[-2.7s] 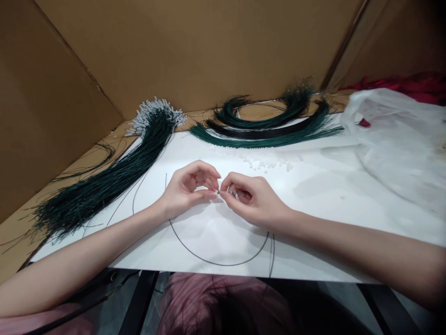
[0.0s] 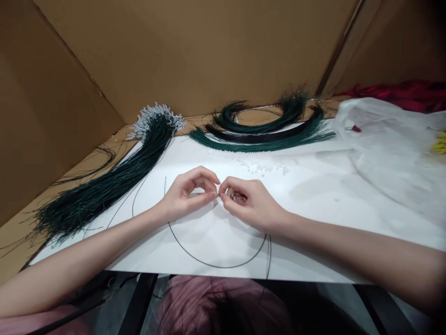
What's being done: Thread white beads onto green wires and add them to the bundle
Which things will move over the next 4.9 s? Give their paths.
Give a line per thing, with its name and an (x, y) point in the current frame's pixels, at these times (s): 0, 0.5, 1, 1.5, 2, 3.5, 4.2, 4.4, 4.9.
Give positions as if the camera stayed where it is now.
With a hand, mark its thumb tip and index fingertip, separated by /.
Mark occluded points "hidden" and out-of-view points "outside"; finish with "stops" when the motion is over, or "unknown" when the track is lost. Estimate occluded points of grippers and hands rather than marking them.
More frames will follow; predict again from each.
left hand: (216, 198)/(217, 186) (216, 155)/(215, 155) (217, 155)/(216, 157) (214, 189)/(209, 181) (215, 191)/(215, 185) (217, 197)/(213, 184) stops

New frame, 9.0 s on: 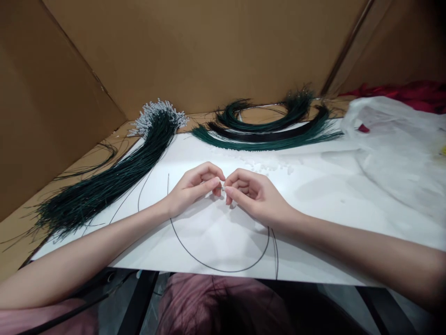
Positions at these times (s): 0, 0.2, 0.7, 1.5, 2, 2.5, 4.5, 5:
thin green wire strands: (221, 271) (220, 272) (219, 275) (219, 275) (219, 275) (215, 270) (152, 177) hidden
left hand: (219, 182)/(223, 182) (221, 182)/(223, 186) (224, 182)/(223, 196) (226, 184)/(221, 204) (225, 184)/(215, 202) (216, 174)/(207, 191) unknown
right hand: (224, 190)/(227, 192) (225, 187)/(226, 190) (224, 189)/(226, 190) (225, 196)/(228, 182) (221, 202)/(226, 183) (226, 190)/(225, 180) (155, 104)/(155, 106) (153, 113)/(154, 115)

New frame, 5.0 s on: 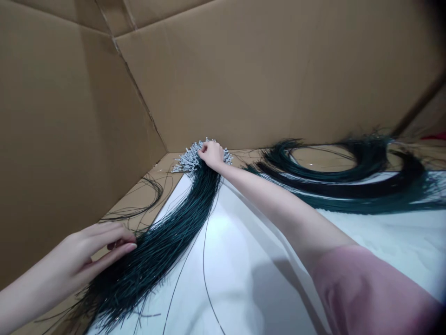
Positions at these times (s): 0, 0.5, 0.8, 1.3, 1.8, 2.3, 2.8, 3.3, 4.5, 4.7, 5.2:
thin green wire strands: hidden hidden hidden hidden hidden hidden hidden hidden (347, 193) (357, 194) (365, 193)
right hand: (201, 151)/(201, 153) (224, 143)/(220, 151) (275, 171)/(261, 181) outside outside outside outside outside (384, 260)/(378, 270) (381, 209)/(374, 210) (409, 166)/(414, 165)

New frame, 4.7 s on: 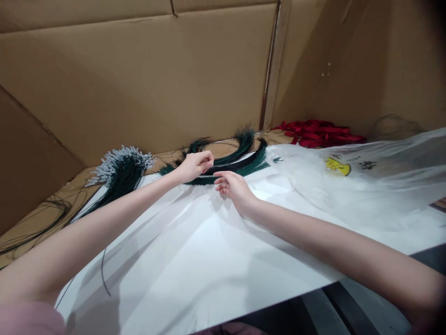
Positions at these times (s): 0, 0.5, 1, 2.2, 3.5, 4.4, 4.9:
thin green wire strands: (213, 168) (213, 166) (192, 202) (191, 247) (191, 254) (202, 257) (206, 260)
left hand: (212, 165)/(209, 167) (199, 174)/(194, 178) (160, 193)/(161, 199) (195, 230)/(192, 225) (200, 214)/(193, 222) (202, 212)/(197, 219) (207, 215)/(199, 224)
right hand: (220, 174)/(215, 176) (238, 147)/(232, 146) (217, 173)/(222, 188) (201, 226)/(212, 243) (204, 216)/(202, 222) (198, 242)/(210, 248) (203, 223)/(206, 231)

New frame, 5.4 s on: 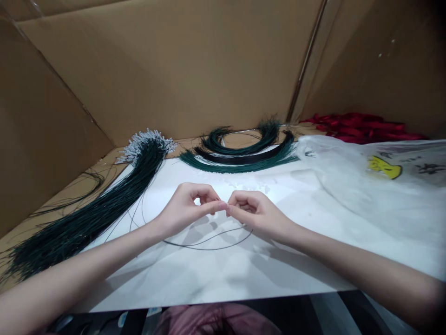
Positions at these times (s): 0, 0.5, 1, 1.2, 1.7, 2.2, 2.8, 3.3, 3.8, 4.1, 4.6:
thin green wire strands: (208, 248) (207, 249) (208, 249) (208, 249) (209, 249) (205, 249) (207, 249) (206, 250) (207, 253) (209, 271) (210, 270)
left hand: (228, 204)/(221, 211) (224, 206)/(218, 212) (225, 208)/(218, 210) (223, 205)/(216, 206) (222, 204)/(215, 207) (207, 180)/(206, 180) (211, 178)/(209, 180) (214, 196)/(211, 198) (218, 205)/(215, 207) (221, 212)/(220, 212) (220, 213)/(220, 211)
right hand: (225, 211)/(232, 217) (225, 207)/(230, 215) (226, 207)/(232, 215) (227, 205)/(232, 213) (229, 201)/(233, 209) (228, 201)/(235, 210) (229, 202)/(232, 208) (229, 202)/(231, 208) (225, 207)/(230, 213) stops

